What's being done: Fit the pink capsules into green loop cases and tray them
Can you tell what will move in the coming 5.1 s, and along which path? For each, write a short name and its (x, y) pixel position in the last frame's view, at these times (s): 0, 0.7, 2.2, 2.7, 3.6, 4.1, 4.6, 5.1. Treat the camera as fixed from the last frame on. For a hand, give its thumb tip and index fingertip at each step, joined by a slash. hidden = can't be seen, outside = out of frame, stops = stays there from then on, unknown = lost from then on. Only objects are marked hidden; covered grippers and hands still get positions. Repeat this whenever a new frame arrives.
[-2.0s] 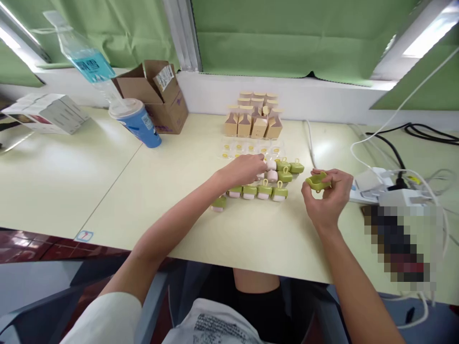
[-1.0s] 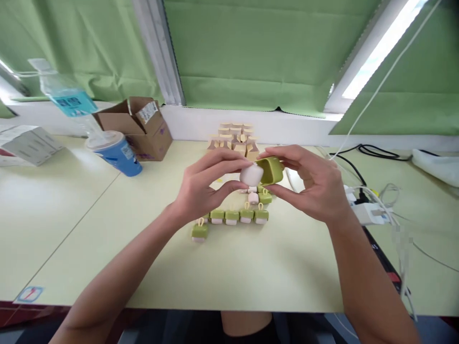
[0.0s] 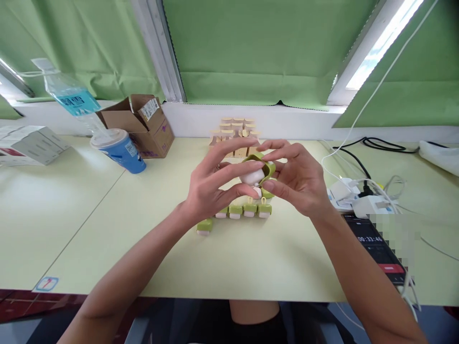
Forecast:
green loop case: (264, 168) (260, 167) (257, 160) (262, 167) (220, 222) (217, 226) stops
pink capsule: (252, 174) (254, 178) (253, 163) (258, 165) hidden hidden (220, 234) (220, 234)
left hand: (262, 197)/(262, 167) (262, 193)/(264, 173) (262, 181)/(257, 166) (254, 176)/(267, 167) (230, 157)/(238, 160) (237, 162)/(242, 165) (239, 175)/(241, 177) (244, 192)/(253, 191)
right hand: (261, 188)/(265, 164) (259, 184)/(263, 178) (264, 165)/(255, 144) (268, 147)/(262, 160) (223, 233)/(222, 223) (216, 236)/(216, 223) (264, 174)/(264, 178) (274, 173)/(272, 176)

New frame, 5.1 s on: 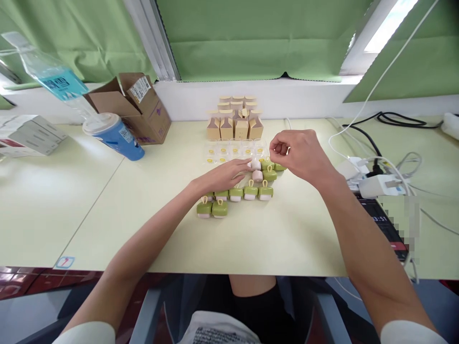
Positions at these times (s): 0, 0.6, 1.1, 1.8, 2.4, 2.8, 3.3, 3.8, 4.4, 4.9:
green loop case: (270, 175) (269, 174) (285, 184) (275, 149) (273, 151) (264, 144) (256, 153) (260, 155) (260, 154) (271, 138)
pink capsule: (247, 165) (233, 169) (231, 171) (256, 157) (256, 155) (255, 159) (256, 166) (257, 164) (256, 162) (265, 137)
left hand: (244, 175)/(253, 174) (236, 172)/(236, 173) (230, 174)/(233, 169) (258, 171)/(262, 150) (261, 173)/(255, 148) (263, 172)/(266, 154) (265, 173)/(268, 166) (267, 170)/(270, 162) (268, 169)/(273, 160) (267, 169)/(260, 159)
right hand: (275, 154)/(273, 157) (273, 171)/(268, 169) (282, 180)/(277, 173) (274, 166)/(271, 136) (267, 174)/(267, 141) (268, 169)/(255, 133) (258, 166)/(249, 146) (261, 168)/(255, 156) (260, 168)/(256, 154) (269, 150)/(268, 128)

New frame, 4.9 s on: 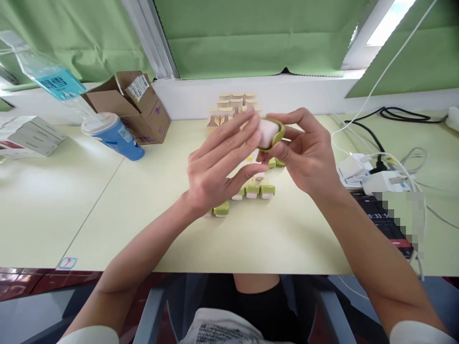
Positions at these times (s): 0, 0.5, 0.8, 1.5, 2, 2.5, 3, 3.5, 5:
green loop case: (273, 134) (242, 195) (236, 205) stops
pink capsule: (267, 133) hidden hidden hidden (236, 216) stops
green loop case: (280, 162) (280, 162) (280, 162) (280, 162) (280, 162) (280, 162) (282, 163) (296, 142) (277, 142)
pink capsule: (260, 176) (260, 176) (260, 176) (260, 176) (260, 176) (256, 176) (245, 172) (233, 170) (256, 150)
left hand: (270, 166)/(262, 156) (213, 123)/(216, 157) (230, 138)/(220, 163) (231, 139)/(216, 165) (239, 143)/(224, 166) (258, 182)/(262, 176) (240, 168)/(242, 168) (225, 169)/(233, 172) (262, 175)/(255, 142)
right hand: (272, 147)/(270, 124) (244, 201)/(231, 186) (233, 212)/(238, 203) (237, 215)/(243, 208) (244, 191)/(243, 187) (280, 164)/(279, 149) (285, 165)/(282, 155) (296, 148)/(288, 140) (271, 154)/(253, 133)

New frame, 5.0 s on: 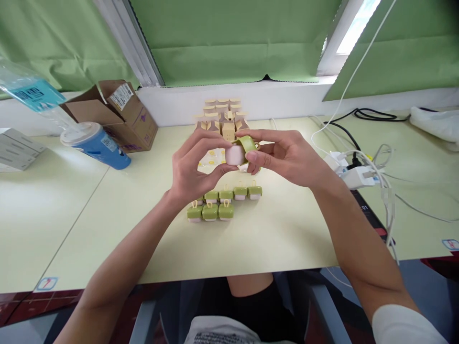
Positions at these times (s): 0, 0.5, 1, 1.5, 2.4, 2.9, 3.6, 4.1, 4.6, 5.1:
green loop case: (247, 147) (237, 145) (232, 155) (234, 155) (227, 153) (227, 149) (239, 152) (246, 151) (263, 124) (242, 206)
pink capsule: (235, 155) (231, 159) (233, 166) (234, 164) (230, 162) (227, 159) (233, 156) (237, 156) (254, 123) (248, 168)
left hand: (243, 177)/(234, 147) (247, 179)/(235, 154) (245, 170)/(235, 160) (246, 172)/(232, 161) (247, 174)/(229, 157) (246, 173)/(233, 155) (245, 169)/(236, 144) (239, 162)/(239, 141) (244, 165)/(248, 152) (224, 156)/(224, 162)
right hand: (246, 157)/(231, 138) (240, 159)/(231, 136) (239, 169)/(224, 151) (238, 169)/(226, 152) (240, 177)/(229, 144) (240, 173)/(231, 139) (238, 165)/(236, 138) (244, 158)/(239, 140) (264, 125)/(257, 118) (252, 212)/(239, 207)

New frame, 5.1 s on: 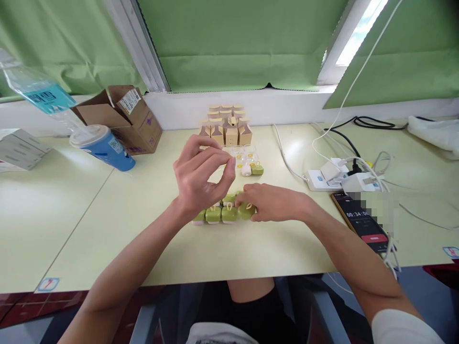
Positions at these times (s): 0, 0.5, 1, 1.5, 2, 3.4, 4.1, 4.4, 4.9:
pink capsule: (254, 171) (249, 198) (246, 217) stops
green loop case: (257, 169) (257, 169) (257, 169) (257, 169) (251, 176) (250, 152) (259, 156) (256, 158) (262, 147)
pink capsule: (246, 170) (246, 170) (246, 170) (246, 170) (239, 174) (235, 155) (238, 159) (237, 162) (241, 150)
left hand: (231, 160)/(230, 166) (232, 161)/(230, 167) (240, 167)/(239, 173) (237, 180)/(246, 178) (236, 178)/(240, 170) (244, 162)/(235, 152) (249, 171)/(238, 145) (245, 164)/(246, 154) (249, 170)/(246, 139)
right hand: (255, 216)/(242, 210) (241, 213)/(246, 211) (272, 161)/(262, 161) (257, 175)/(262, 168) (251, 184)/(255, 177) (248, 169)/(245, 142) (252, 160)/(236, 151) (253, 154)/(238, 144) (243, 166)/(241, 136)

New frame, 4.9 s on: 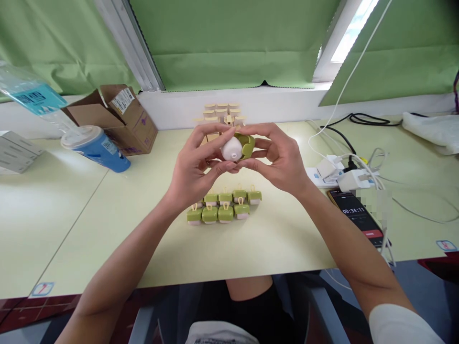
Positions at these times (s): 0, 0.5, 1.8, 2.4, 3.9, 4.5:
green loop case: (245, 145) (237, 151) (243, 156) (235, 152) (214, 150) (229, 148)
pink capsule: (232, 149) (229, 153) (237, 166) (232, 159) (231, 159) (237, 155)
left hand: (242, 169)/(239, 138) (244, 168)/(237, 144) (242, 178)/(253, 166) (236, 166)/(243, 152) (236, 166)/(243, 157) (241, 170)/(240, 138)
right hand: (236, 165)/(234, 135) (235, 166)/(236, 148) (237, 183)/(246, 169) (238, 168)/(234, 148) (235, 167)/(232, 147) (237, 169)/(240, 145)

